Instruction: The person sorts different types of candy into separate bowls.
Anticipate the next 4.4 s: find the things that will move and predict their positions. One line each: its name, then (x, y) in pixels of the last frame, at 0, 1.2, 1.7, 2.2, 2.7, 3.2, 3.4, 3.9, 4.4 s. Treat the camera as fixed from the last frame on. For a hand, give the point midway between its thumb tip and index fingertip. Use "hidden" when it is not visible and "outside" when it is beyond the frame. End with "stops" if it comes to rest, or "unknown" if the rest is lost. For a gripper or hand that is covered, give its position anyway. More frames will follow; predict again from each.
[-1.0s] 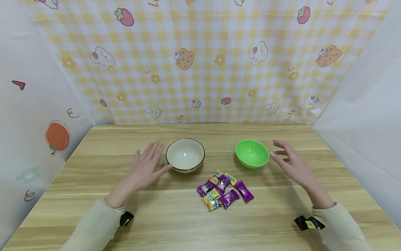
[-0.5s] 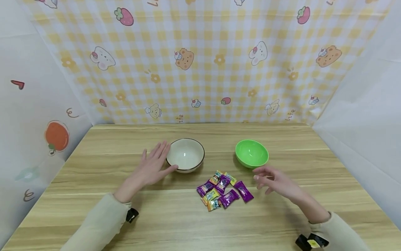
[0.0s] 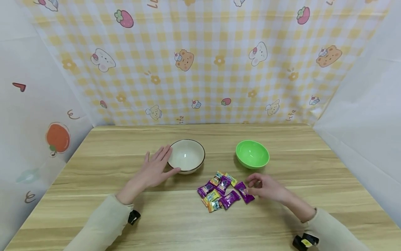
purple wrapped candy: (244, 192) (241, 190) (242, 183) (235, 171) (225, 161) (212, 153) (208, 150) (198, 146) (187, 162)
right hand: (244, 188) (240, 194) (242, 185) (234, 172) (222, 162) (210, 154) (205, 150) (195, 146) (195, 145)

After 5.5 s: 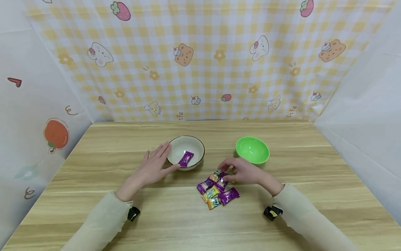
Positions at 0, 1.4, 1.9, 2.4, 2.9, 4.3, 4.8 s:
purple wrapped candy: (222, 181) (223, 183) (224, 178) (227, 164) (218, 150) (193, 146) (189, 157)
right hand: (219, 175) (220, 184) (222, 180) (224, 162) (215, 149) (192, 141) (197, 146)

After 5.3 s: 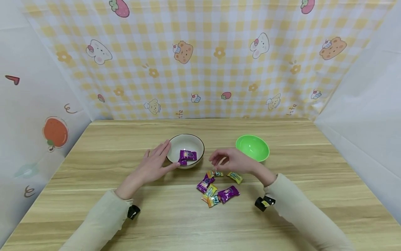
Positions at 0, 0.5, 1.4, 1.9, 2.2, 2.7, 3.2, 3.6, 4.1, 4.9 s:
purple wrapped candy: (228, 194) (228, 194) (228, 193) (229, 189) (230, 185) (228, 173) (221, 163) (217, 157) (211, 150) (198, 142)
right hand: (210, 166) (220, 184) (225, 197) (226, 195) (226, 187) (225, 174) (217, 165) (213, 158) (206, 151) (194, 142)

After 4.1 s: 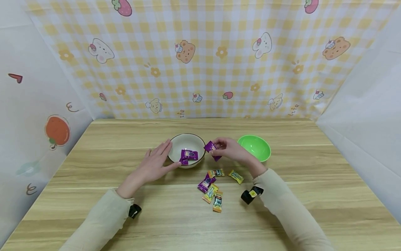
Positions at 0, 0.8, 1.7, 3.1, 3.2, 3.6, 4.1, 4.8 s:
purple wrapped candy: (212, 150) (200, 141) (194, 154) stops
right hand: (208, 151) (195, 141) (197, 143) (203, 182) (202, 182) (204, 183) stops

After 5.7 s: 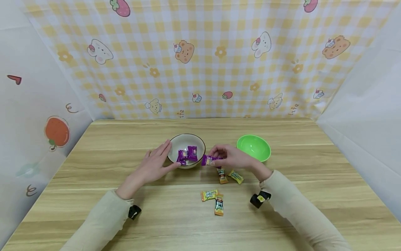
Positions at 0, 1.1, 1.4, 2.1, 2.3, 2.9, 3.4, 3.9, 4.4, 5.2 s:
purple wrapped candy: (210, 161) (200, 141) (195, 138) (190, 151) stops
right hand: (208, 162) (197, 141) (192, 138) (197, 140) (202, 142) (224, 149) (245, 151) (257, 151) stops

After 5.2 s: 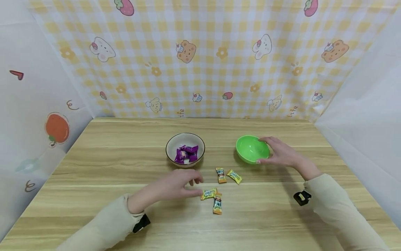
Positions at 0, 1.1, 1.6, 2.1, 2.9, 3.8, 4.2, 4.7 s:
yellow wrapped candy: (209, 194) (210, 193) (210, 193) (212, 188) (229, 166) (246, 149) (254, 154) (249, 156)
left hand: (201, 189) (208, 195) (206, 198) (209, 194) (228, 169) (246, 151) (252, 150) (247, 149)

